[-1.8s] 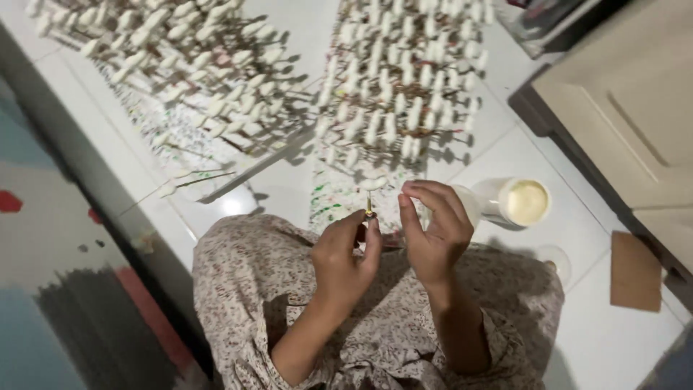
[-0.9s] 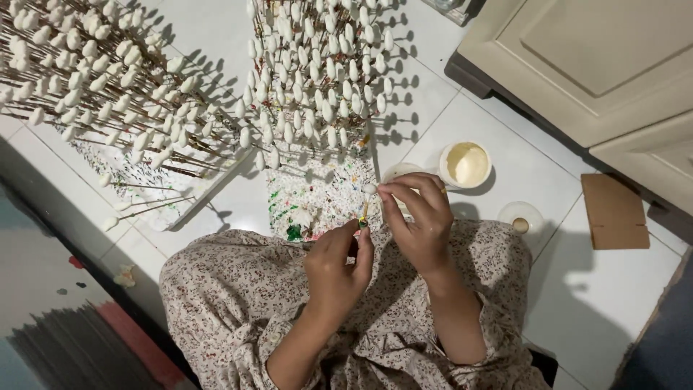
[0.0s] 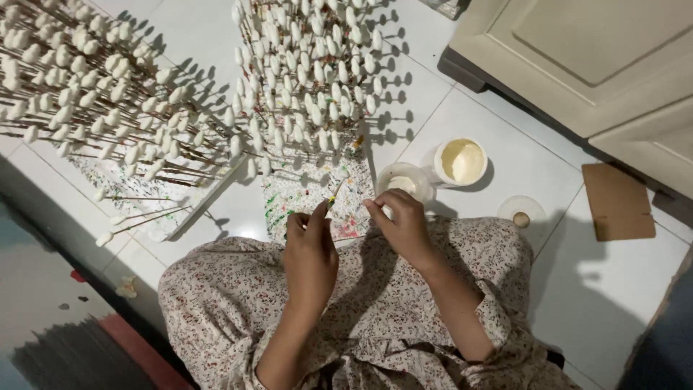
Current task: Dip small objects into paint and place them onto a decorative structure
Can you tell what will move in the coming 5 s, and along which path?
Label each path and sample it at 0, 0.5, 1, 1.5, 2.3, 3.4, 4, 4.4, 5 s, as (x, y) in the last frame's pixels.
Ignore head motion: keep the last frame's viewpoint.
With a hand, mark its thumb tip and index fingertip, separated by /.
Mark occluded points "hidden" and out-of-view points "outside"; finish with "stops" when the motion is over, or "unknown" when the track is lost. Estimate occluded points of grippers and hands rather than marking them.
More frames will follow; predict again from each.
thin stick with white molded tip and green-yellow band: (335, 195) (436, 167) hidden hidden (451, 172) (445, 175) (452, 172) (452, 178) (459, 178)
left hand: (325, 223)/(326, 206) (404, 193)/(419, 175) (445, 157)/(451, 160) (458, 161)/(461, 166) (431, 187)/(429, 185) (423, 195)/(429, 188) (435, 193)/(435, 185) (430, 196)/(436, 186) (437, 194)/(441, 185)
right hand: (370, 203)/(375, 208) (509, 158)/(507, 154) (516, 149)/(514, 147) (511, 149)/(509, 147) stops

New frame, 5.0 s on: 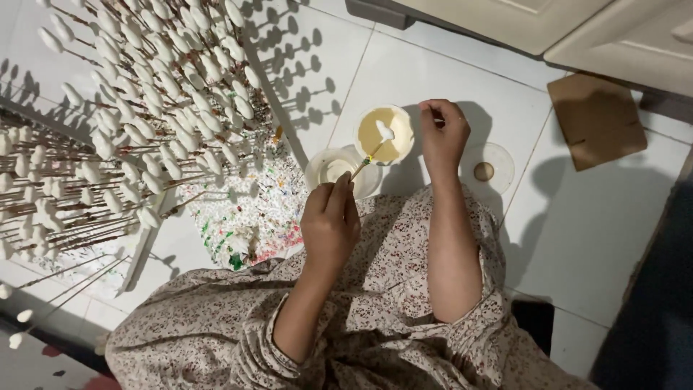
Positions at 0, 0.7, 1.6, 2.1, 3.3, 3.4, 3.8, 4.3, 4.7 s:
thin stick with white molded tip and green-yellow band: (366, 161) (360, 160) (334, 200) hidden (360, 172) (355, 170) (328, 179) hidden hidden
left hand: (347, 185)/(347, 174) (341, 187)/(341, 175) (299, 198)/(301, 204) (333, 180)/(336, 181) (333, 194)/(335, 188) (329, 192)/(331, 187) (300, 190)/(298, 194) (333, 183)/(338, 182) (328, 180)/(336, 182)

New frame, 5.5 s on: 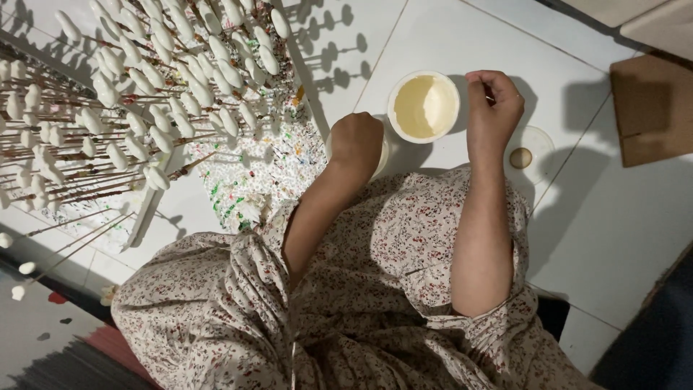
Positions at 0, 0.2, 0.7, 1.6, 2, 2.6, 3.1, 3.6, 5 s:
thin stick with white molded tip and green-yellow band: hidden hidden (341, 158) (334, 154) (340, 157) (348, 156) (321, 214) (316, 215) (222, 143)
left hand: (361, 140)/(356, 142) (362, 142)/(356, 141) (327, 181)/(327, 175) (326, 174)/(325, 168) (330, 185)/(331, 180) (288, 175)/(295, 163) (266, 245)/(305, 194) (266, 244)/(302, 195) (122, 205)/(141, 185)
right hand: (475, 83)/(469, 77) (475, 84)/(468, 77) (471, 84)/(467, 79) (366, 161)/(361, 158) (345, 157)/(348, 152) (350, 158)/(353, 151) (333, 205)/(331, 197) (326, 206)/(325, 201) (238, 143)/(234, 144)

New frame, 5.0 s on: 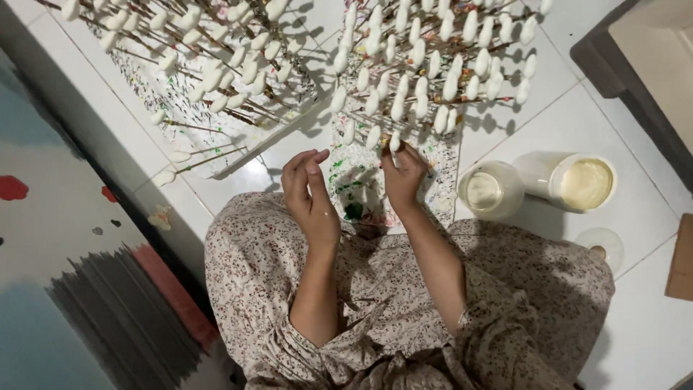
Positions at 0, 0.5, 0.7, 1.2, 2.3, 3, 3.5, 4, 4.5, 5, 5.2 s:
thin stick with white molded tip and green-yellow band: (392, 143) (379, 140) (379, 139) (366, 132) (366, 132) hidden hidden hidden hidden hidden hidden
thin stick with white molded tip and red-white band: (236, 114) (236, 114) (236, 114) (212, 115) (210, 137) (595, 206) (613, 194) (618, 198) (624, 202) (630, 207) (638, 213)
left hand: (312, 165)/(327, 153) (304, 166)/(319, 152) (303, 164)/(317, 152) (246, 125)/(240, 121) (239, 136)/(241, 139) (524, 215)/(536, 201) (555, 181)/(561, 185) (552, 170)/(555, 178) (561, 173)/(562, 180) (563, 203)/(560, 203) (561, 214)/(565, 210)
right hand: (386, 144)/(384, 143) (375, 139)/(377, 137) (375, 141)/(378, 141) (341, 168)/(344, 160) (285, 143)/(280, 122) (597, 209)/(610, 198) (627, 195)/(635, 186) (633, 198)/(642, 189) (640, 197)/(645, 188) stops

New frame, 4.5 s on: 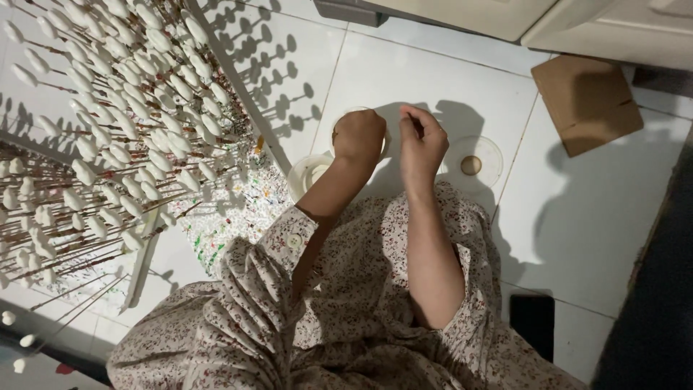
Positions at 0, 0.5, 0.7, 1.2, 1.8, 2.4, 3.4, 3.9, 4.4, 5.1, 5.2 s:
thin stick with white molded tip and red-white band: (348, 147) (341, 153) (336, 158) (335, 159) (337, 164) (331, 160) (339, 165) (344, 159) hidden hidden hidden
left hand: (355, 133)/(358, 138) (316, 176)/(318, 176) (313, 187)/(314, 182) (317, 188)/(318, 188) (321, 190)/(321, 187) (314, 190)/(314, 191) (319, 190)/(321, 183) (324, 183)/(326, 175) (355, 136)/(360, 144) (353, 131)/(359, 136) (357, 129)/(363, 134)

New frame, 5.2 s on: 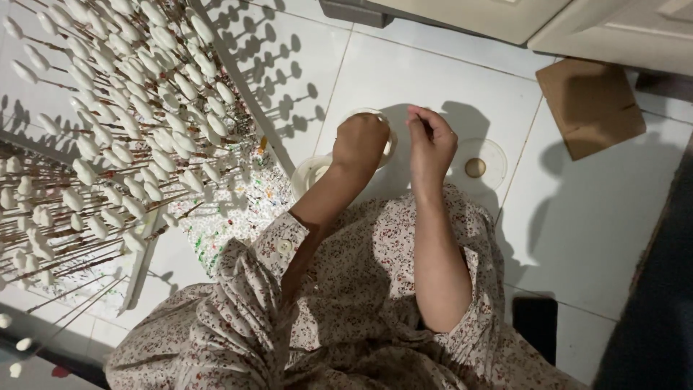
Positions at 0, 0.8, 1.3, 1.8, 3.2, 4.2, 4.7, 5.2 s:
thin stick with white molded tip and red-white band: hidden (340, 157) (349, 158) (351, 161) hidden (354, 141) (348, 153) (333, 163)
left hand: (362, 131)/(367, 137) (318, 187)/(317, 179) (330, 188)/(331, 179) (328, 195)/(331, 183) (362, 132)/(368, 137) (333, 159)/(329, 160) (327, 183)/(327, 176) (309, 192)/(317, 185)

